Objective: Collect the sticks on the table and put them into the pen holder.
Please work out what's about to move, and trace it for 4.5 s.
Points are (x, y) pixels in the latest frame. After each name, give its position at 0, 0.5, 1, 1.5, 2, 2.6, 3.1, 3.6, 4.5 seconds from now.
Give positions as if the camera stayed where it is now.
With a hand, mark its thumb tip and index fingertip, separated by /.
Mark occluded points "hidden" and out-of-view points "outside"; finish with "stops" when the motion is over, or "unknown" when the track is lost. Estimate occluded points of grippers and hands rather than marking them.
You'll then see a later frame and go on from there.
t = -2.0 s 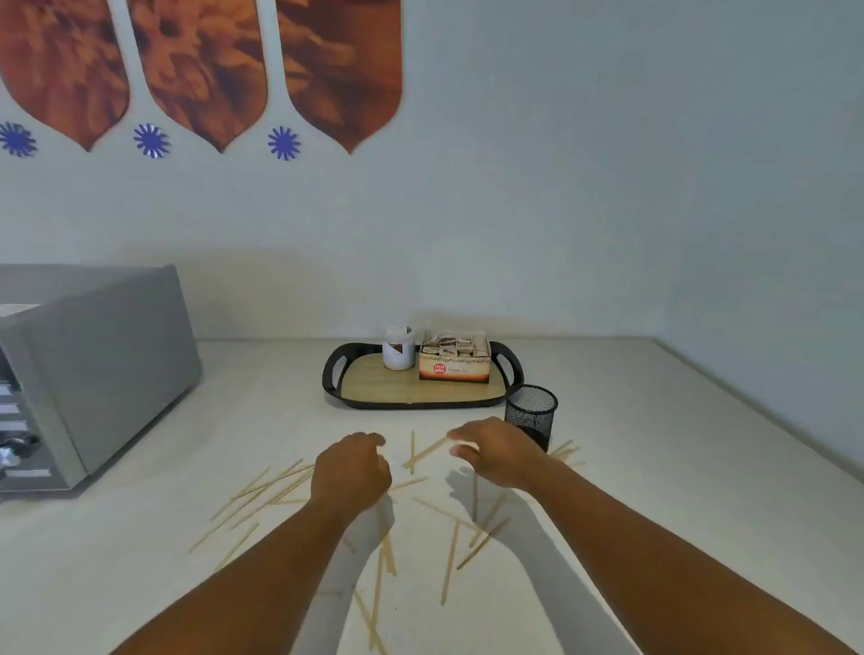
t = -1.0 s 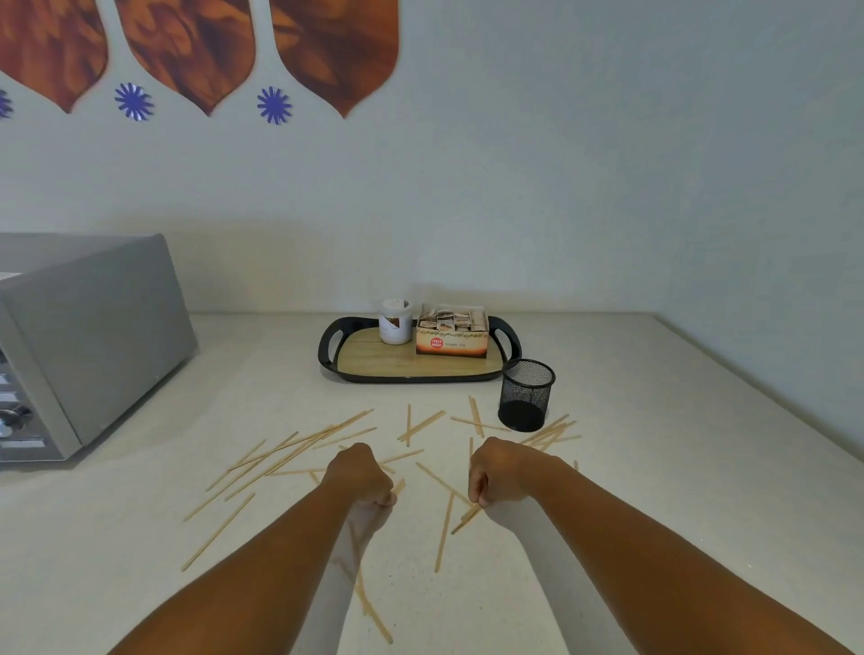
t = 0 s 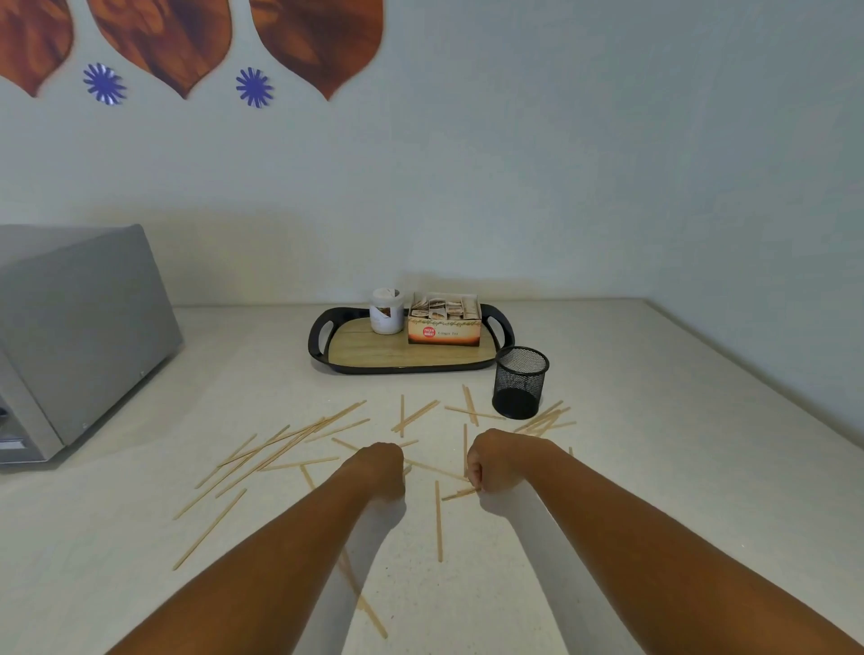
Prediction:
small bunch of wooden sticks: (406, 469) (404, 453) (417, 417) (450, 378) (485, 338) (520, 327) (517, 380) stops
small bunch of wooden sticks: (471, 492) (472, 486) (477, 429) (491, 388) (515, 357) (535, 335) (520, 384) stops
small bunch of wooden sticks: (541, 419) (541, 419) (541, 419) (541, 419) (541, 419) (541, 419) (541, 419) (541, 419) (539, 443)
left hand: (393, 478)/(395, 464) (402, 456)/(401, 445) (414, 421)/(425, 400) (458, 364)/(465, 338) (495, 320)/(504, 298) (524, 307)/(531, 285) (519, 330)/(521, 306) (481, 370)/(465, 360) (468, 426)/(461, 411)
right hand: (491, 486)/(485, 487) (491, 496)/(484, 488) (478, 433)/(478, 442) (482, 382)/(484, 365) (512, 347)/(514, 309) (540, 317)/(543, 298) (530, 337)/(531, 318) (571, 395)/(560, 385) (556, 440)/(545, 441)

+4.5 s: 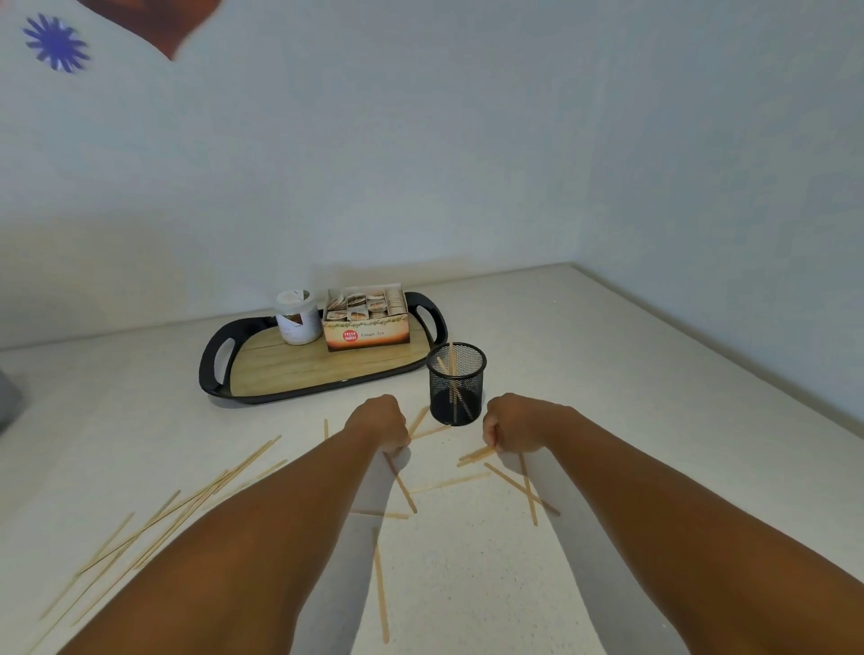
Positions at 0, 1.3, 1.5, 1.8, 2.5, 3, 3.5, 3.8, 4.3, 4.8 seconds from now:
wooden stick: (414, 424) (382, 360) (404, 347) (430, 325) hidden hidden hidden hidden hidden hidden
small bunch of wooden sticks: (486, 452) (447, 404) (449, 363) (476, 326) hidden hidden hidden hidden hidden hidden
wooden stick: (429, 432) (429, 432) (429, 432) (429, 432) (429, 432) (429, 432) (408, 440) (411, 440) (414, 444) (412, 450)
wooden stick: hidden (500, 448) (500, 448) (500, 448) (500, 448) (497, 449) (489, 452) (481, 455) (476, 462) (474, 466)
small bunch of wooden sticks: (525, 489) (525, 489) (525, 489) (525, 489) (525, 489) (525, 489) (517, 502) (519, 510) stops
left hand: (406, 443)/(397, 425) (390, 361)/(390, 374) (407, 341)/(407, 343) (427, 328)/(431, 322) (407, 365)/(409, 368) (394, 431)/(340, 414) (420, 440)/(395, 423) (416, 440)/(403, 428) (409, 444)/(399, 434) (406, 453)/(402, 438)
right hand: (504, 444)/(492, 446) (444, 398)/(439, 394) (448, 362)/(450, 345) (478, 322)/(482, 312) (499, 358)/(502, 352) (502, 458)/(518, 444) (481, 457)/(488, 449) (485, 456)/(482, 445) (488, 472)/(484, 461) (479, 481)/(478, 458)

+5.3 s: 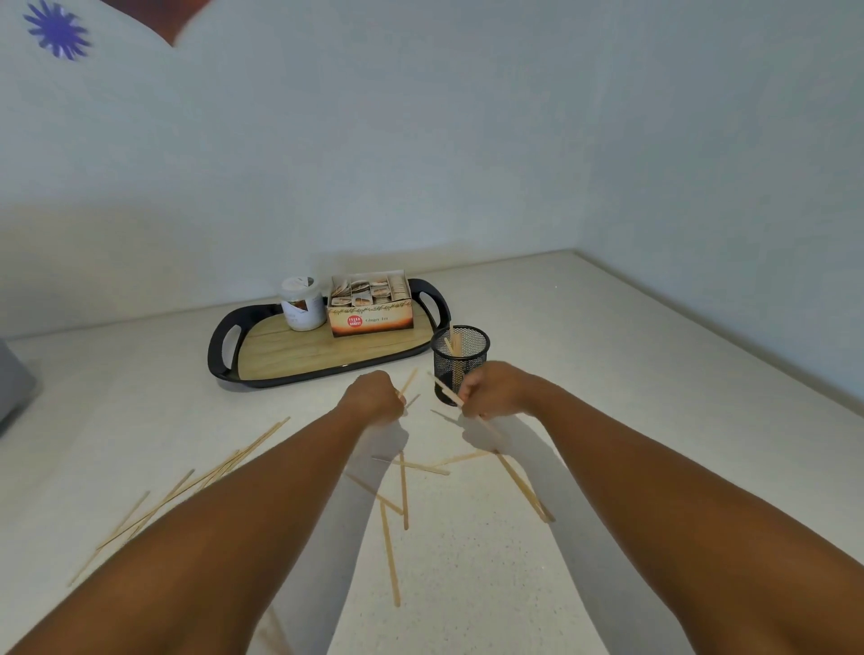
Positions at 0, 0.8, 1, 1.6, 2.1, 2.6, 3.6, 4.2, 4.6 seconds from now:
wooden stick: (402, 390) (443, 285) (449, 306) hidden hidden hidden hidden hidden hidden
wooden stick: (464, 404) (470, 291) (468, 301) hidden hidden hidden hidden hidden hidden
wooden stick: (413, 465) (413, 465) (413, 465) (413, 465) (413, 465) (424, 474) (418, 431) (434, 330) (452, 310)
small bunch of wooden sticks: (524, 486) (524, 486) (524, 486) (524, 486) (524, 486) (525, 492) (500, 448) (470, 328) (475, 305)
left hand: (395, 401)/(391, 401) (443, 280)/(445, 276) (452, 300)/(449, 295) (425, 345)/(424, 340) (420, 419)/(369, 427) (440, 458)/(399, 448) (419, 436)/(404, 426) (434, 325)/(438, 319) (455, 302)/(455, 296)
right hand: (470, 412)/(467, 411) (464, 304)/(464, 298) (466, 314)/(464, 311) (455, 339)/(447, 332) (478, 431)/(490, 429) (502, 476)/(510, 464) (486, 431)/(493, 432) (473, 313)/(470, 282) (483, 286)/(481, 259)

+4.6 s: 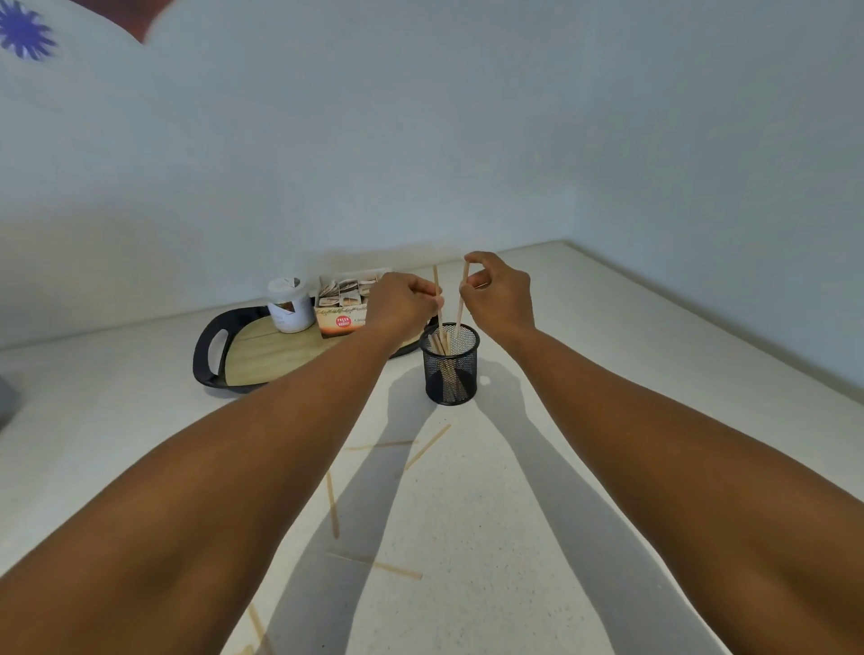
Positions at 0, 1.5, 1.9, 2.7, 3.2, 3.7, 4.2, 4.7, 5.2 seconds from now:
small bunch of wooden sticks: hidden (337, 478) (339, 468) (352, 461) (354, 452) (377, 362) (433, 297) hidden hidden
wooden stick: (425, 448) (382, 456) (385, 455) (402, 427) (393, 409) (407, 300) (456, 280) hidden hidden
left hand: (441, 299)/(441, 294) (340, 473)/(324, 475) (336, 467)/(328, 466) (345, 460)/(336, 452) (345, 463)/(356, 442) (374, 353)/(386, 361) (428, 279)/(432, 275) (401, 324)/(409, 332) (340, 391)/(341, 376)
right hand: (470, 283)/(467, 254) (410, 444)/(396, 447) (412, 450)/(398, 447) (398, 432)/(411, 436) (387, 418)/(399, 421) (409, 316)/(402, 326) (457, 289)/(449, 289) (457, 318)/(455, 315) (381, 362)/(374, 361)

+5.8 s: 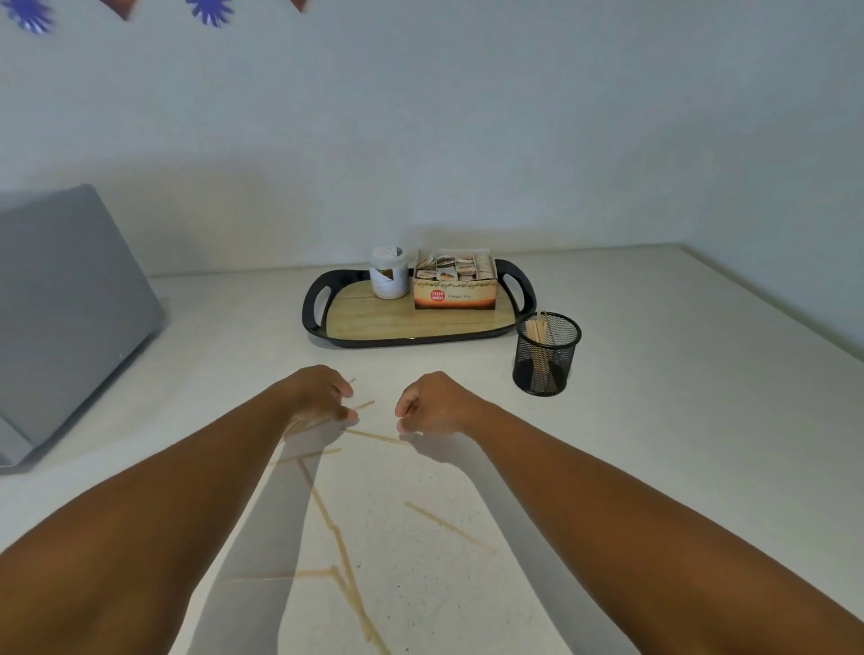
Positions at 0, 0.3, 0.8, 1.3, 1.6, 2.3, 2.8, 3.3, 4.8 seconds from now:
wooden stick: (337, 392) (324, 403) (338, 414) (356, 381) (392, 357) (530, 300) hidden hidden hidden
wooden stick: (374, 436) (366, 434) (382, 439) (421, 388) (438, 352) (557, 290) hidden hidden hidden
wooden stick: (450, 527) (450, 527) (450, 527) (450, 527) (450, 527) (450, 527) (450, 527) (450, 527) (460, 472)
left hand: (357, 417)/(349, 394) (332, 421)/(322, 399) (328, 417)/(333, 412) (359, 384)/(358, 376) (398, 348)/(397, 340) (529, 272)/(524, 267) (533, 301)/(525, 286) (426, 359)/(426, 347) (353, 404)/(358, 405)
right hand: (405, 426)/(398, 419) (397, 435)/(388, 441) (416, 450)/(403, 441) (424, 399)/(416, 384) (437, 369)/(438, 303) (554, 288)/(560, 235) (557, 319)/(557, 272) (475, 340)/(467, 322) (449, 473)/(446, 457)

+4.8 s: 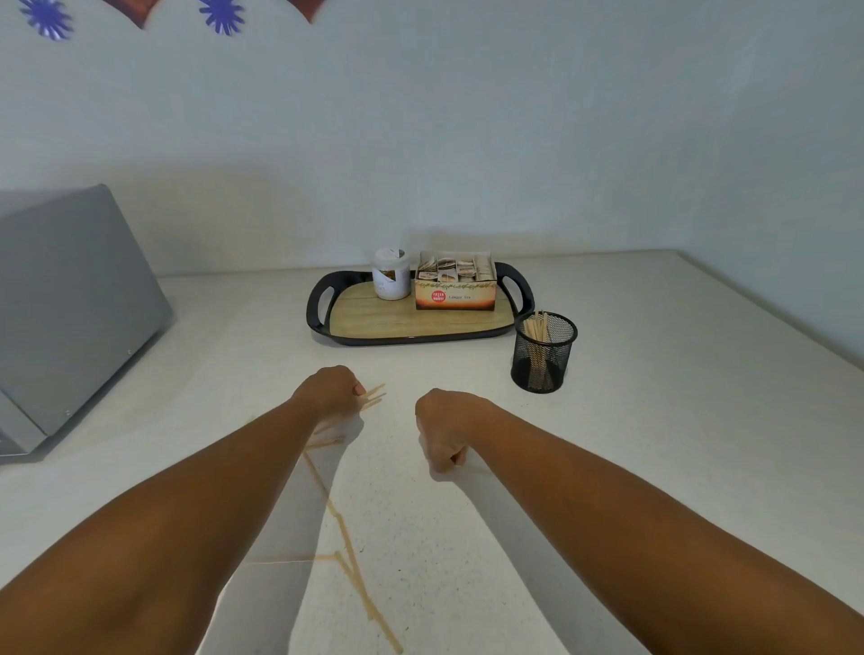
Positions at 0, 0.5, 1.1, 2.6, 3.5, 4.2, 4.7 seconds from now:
wooden stick: (360, 398) (414, 356) (504, 304) hidden hidden hidden hidden
wooden stick: (459, 463) (472, 382) (533, 315) hidden hidden hidden hidden
small bunch of wooden sticks: hidden hidden hidden (343, 417) (259, 431) (268, 438) (279, 428)
wooden stick: (317, 444) (317, 444) (317, 444) (317, 444) (301, 445) (330, 445) (371, 412)
left hand: (355, 400)/(360, 401) (420, 354)/(417, 355) (509, 294)/(504, 291) (394, 349)/(391, 346) (273, 428)/(264, 407) (267, 430)/(279, 427) (281, 423)/(286, 423)
right hand: (448, 464)/(445, 448) (461, 382)/(458, 373) (541, 287)/(534, 274) (439, 341)/(433, 338) (329, 428)/(319, 423) (358, 446)/(347, 447) (379, 422)/(378, 419)

